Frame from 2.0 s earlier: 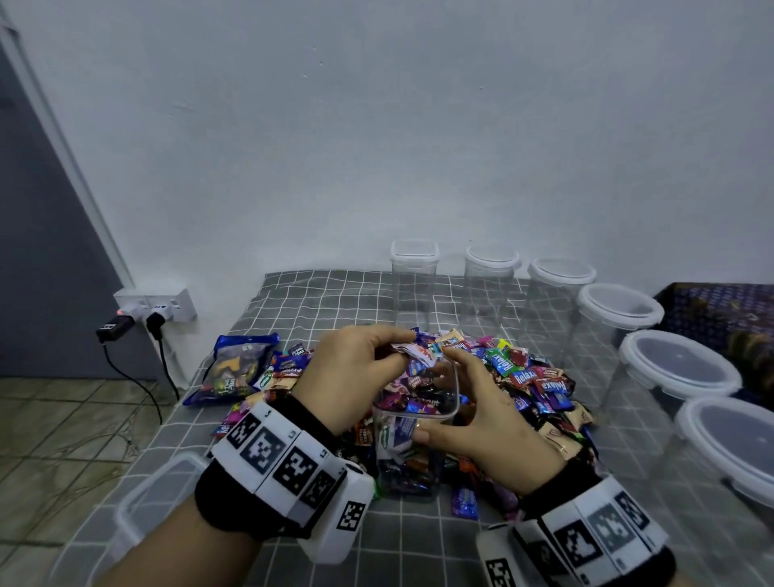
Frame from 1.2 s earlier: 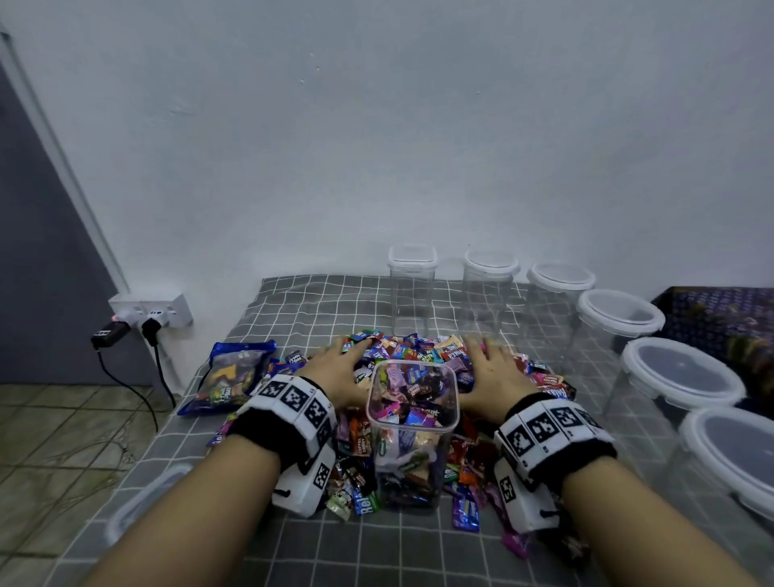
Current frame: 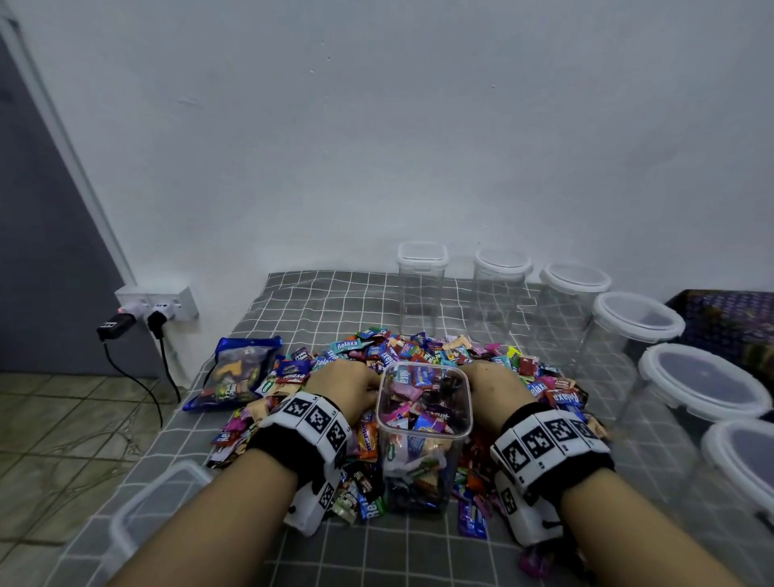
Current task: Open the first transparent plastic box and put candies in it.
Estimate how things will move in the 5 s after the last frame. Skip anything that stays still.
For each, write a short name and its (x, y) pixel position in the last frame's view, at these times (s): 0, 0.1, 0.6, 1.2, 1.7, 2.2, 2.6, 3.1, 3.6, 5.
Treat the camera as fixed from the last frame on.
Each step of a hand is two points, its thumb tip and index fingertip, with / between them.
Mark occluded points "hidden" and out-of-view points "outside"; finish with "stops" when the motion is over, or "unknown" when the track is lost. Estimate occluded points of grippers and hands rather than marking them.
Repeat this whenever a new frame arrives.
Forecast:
handful of candies with beige wrapper: hidden hidden (375, 357) (384, 326) (386, 320) (429, 351) hidden hidden hidden hidden
handful of dark-wrapped candies: hidden hidden (477, 359) (448, 358) hidden hidden hidden hidden hidden hidden
left hand: (384, 393)/(383, 392) (379, 385)/(378, 388) (381, 354)/(382, 346) (385, 337)/(390, 329) (388, 332)/(395, 322) (431, 366)/(437, 347) (456, 384)/(462, 327) (392, 344)/(402, 319) (358, 413)/(351, 438) (375, 417)/(370, 403)
right hand: (454, 385)/(449, 384) (454, 383)/(448, 376) (467, 368)/(460, 342) (426, 373)/(415, 337) (409, 418)/(446, 325) (410, 458)/(442, 355) (410, 455)/(441, 352) (501, 465)/(511, 421) (514, 551)/(518, 556) (464, 425)/(450, 396)

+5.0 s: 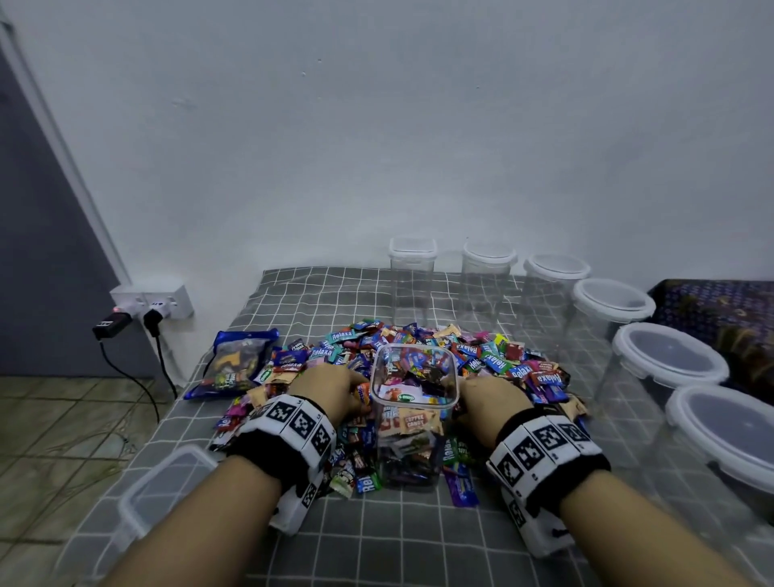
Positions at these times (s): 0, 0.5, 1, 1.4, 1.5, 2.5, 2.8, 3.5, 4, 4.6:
handful of candies with orange wrapper: hidden (355, 368) (347, 352) (352, 320) (354, 320) (422, 326) (436, 389) stops
handful of red and blue candies: hidden hidden (481, 349) (431, 330) (424, 338) hidden hidden hidden hidden hidden
left hand: (369, 400)/(364, 388) (357, 368)/(358, 362) (356, 355)/(356, 347) (362, 326)/(365, 317) (364, 326)/(367, 317) (435, 343)/(443, 307) (444, 341)/(456, 308) (371, 341)/(376, 316) (372, 419)/(362, 363) (359, 375)/(359, 369)
right hand: (453, 405)/(440, 380) (456, 382)/(449, 368) (472, 352)/(471, 351) (423, 337)/(418, 331) (417, 345)/(409, 332) (400, 419)/(425, 333) (401, 419)/(427, 329) (452, 424)/(460, 324) (435, 425)/(438, 356) (451, 390)/(446, 375)

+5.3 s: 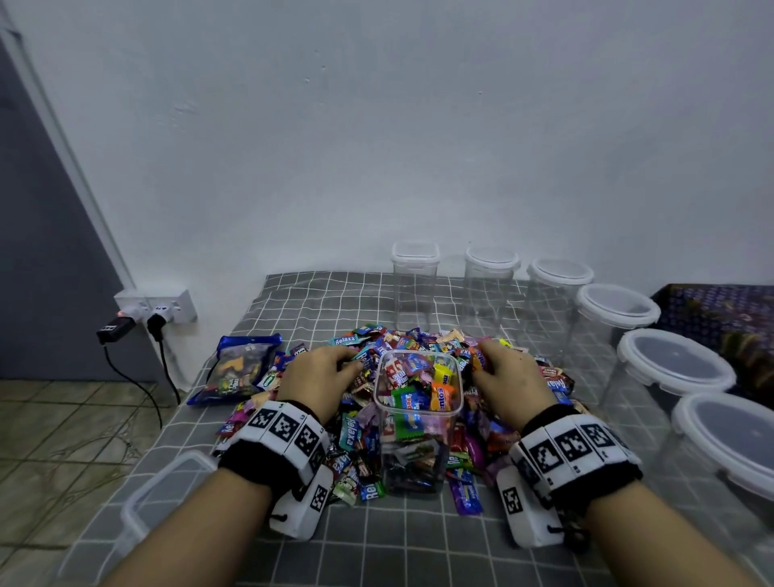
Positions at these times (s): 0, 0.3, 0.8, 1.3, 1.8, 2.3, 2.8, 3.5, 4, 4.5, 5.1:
handful of orange and black candies: (479, 356) (478, 312) (401, 389) hidden hidden hidden hidden hidden hidden hidden hidden
handful of candies with blue wrapper: (351, 361) (354, 346) (369, 327) (422, 342) hidden hidden hidden hidden hidden hidden hidden
handful of dark red candies: hidden hidden hidden hidden hidden hidden hidden hidden (483, 385) (474, 328) (427, 389)
handful of candies with yellow wrapper: hidden hidden hidden hidden hidden hidden hidden hidden hidden (352, 349) (370, 327)
left hand: (359, 355)/(354, 346) (360, 350)/(357, 342) (368, 329)/(371, 323) (413, 337)/(417, 321) (444, 374)/(452, 366) (377, 327)/(387, 323) (381, 414)/(370, 363) (360, 409)/(362, 404) (342, 395)/(353, 399) (349, 357)/(356, 358) (363, 337)/(370, 334)
right hand: (476, 365)/(474, 365) (472, 311)/(473, 318) (417, 372)/(402, 303) (418, 437)/(437, 335) (419, 436)/(432, 344) (453, 440)/(451, 354) (449, 440)/(449, 366) (465, 405)/(458, 396) (475, 389)/(479, 384) (450, 332)/(458, 328) (428, 364)/(443, 325)

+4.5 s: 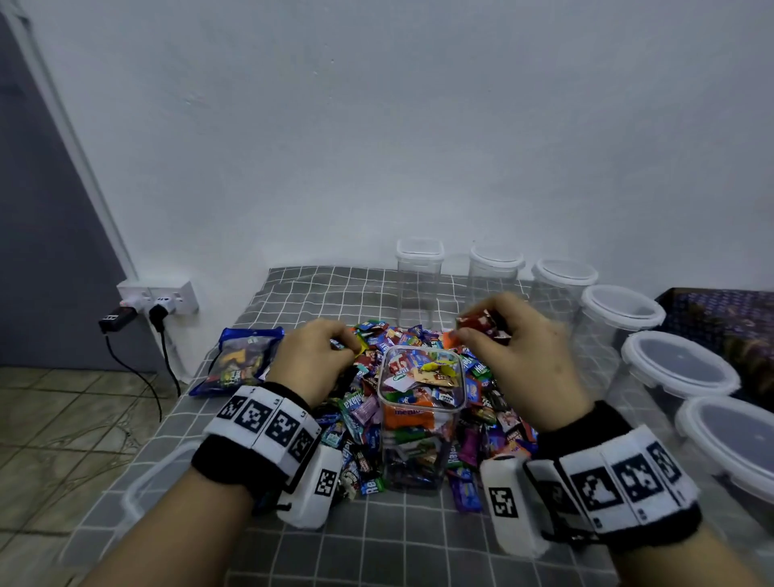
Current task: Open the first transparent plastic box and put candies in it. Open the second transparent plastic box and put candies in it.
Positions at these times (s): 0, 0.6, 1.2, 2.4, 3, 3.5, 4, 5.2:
clear square plastic box: (418, 418) (418, 418) (418, 418) (421, 424) (419, 426) (399, 352) (335, 271) (326, 291)
handful of dark red candies: (479, 326) (430, 385) (430, 385) hidden hidden hidden hidden hidden
handful of candies with yellow wrapper: (356, 344) (374, 321) (424, 337) hidden hidden hidden hidden hidden
left hand: (352, 351)/(360, 352) (367, 332)/(375, 329) (430, 341)/(446, 337) (428, 361)/(427, 326) (420, 430)/(410, 360) (406, 347)/(385, 303) (354, 258)/(312, 238) (429, 275)/(414, 232)
right hand: (455, 329)/(463, 325) (433, 360)/(448, 321) (425, 428)/(431, 363) (423, 450)/(437, 379) (432, 482)/(461, 429) stops

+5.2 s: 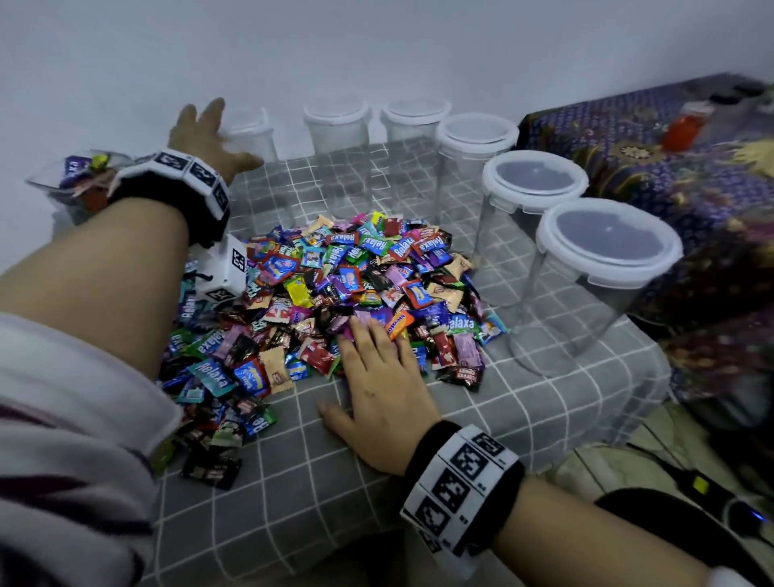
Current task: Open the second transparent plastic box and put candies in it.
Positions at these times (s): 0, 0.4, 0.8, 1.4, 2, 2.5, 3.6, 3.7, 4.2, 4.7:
clear square plastic box: (255, 173) (252, 172) (224, 118) (245, 390) (257, 394) (279, 427) (270, 387) (268, 388) (283, 377) (282, 369)
square clip-on plastic lid: (242, 122) (237, 125) (173, 54) (188, 292) (185, 329) (248, 344) (233, 332) (229, 334) (246, 321) (239, 319)
left hand: (259, 158)/(217, 101) (238, 150)/(217, 121) (189, 92)/(150, 46) (191, 323)/(183, 267) (196, 355)/(170, 320) (253, 373)/(238, 330) (159, 304)/(195, 358) (157, 340)/(182, 421) (201, 323)/(209, 367) (190, 311)/(179, 345)
right hand: (321, 395)/(337, 324) (321, 395)/(337, 324) (322, 395)/(338, 325) (325, 390)/(338, 330) (345, 399)/(342, 340) (304, 256)/(336, 307) (269, 282)/(304, 303) (264, 283)/(319, 295) (267, 274)/(283, 295) (271, 269)/(293, 292)

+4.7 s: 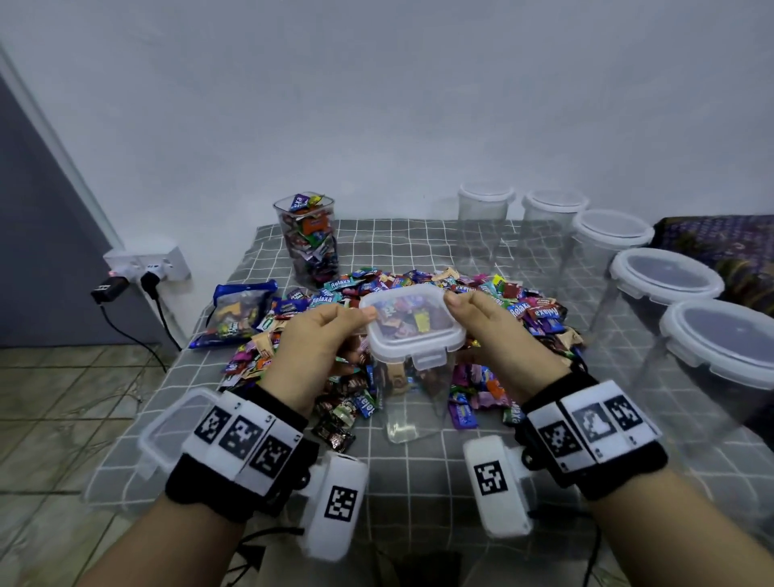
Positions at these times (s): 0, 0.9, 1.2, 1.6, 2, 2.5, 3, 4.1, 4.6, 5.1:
square clip-on plastic lid: (414, 318) (399, 286) (231, 300) (191, 418) (196, 424) hidden hidden (166, 415) stops
handful of black and yellow candies: hidden hidden hidden hidden hidden hidden hidden (346, 300) (355, 284) (369, 271)
handful of dark purple candies: hidden hidden hidden hidden hidden hidden hidden (469, 297) (463, 267) (421, 284)
left hand: (372, 308)/(362, 328) (409, 360)/(385, 226) (248, 364)/(232, 250) (213, 468)/(185, 378) (231, 436)/(203, 348) (332, 344)/(305, 296) (356, 364)/(346, 323) (350, 295)/(343, 290) (360, 281)/(356, 277) (364, 269)/(362, 263)
right hand: (436, 293)/(439, 315) (428, 397)/(414, 328) (426, 399)/(416, 334) (421, 404)/(416, 339) (433, 401)/(417, 329) (457, 327)/(478, 278) (435, 349)/(454, 312) (469, 305)/(469, 304) (461, 275)/(453, 270) (420, 294)/(403, 284)

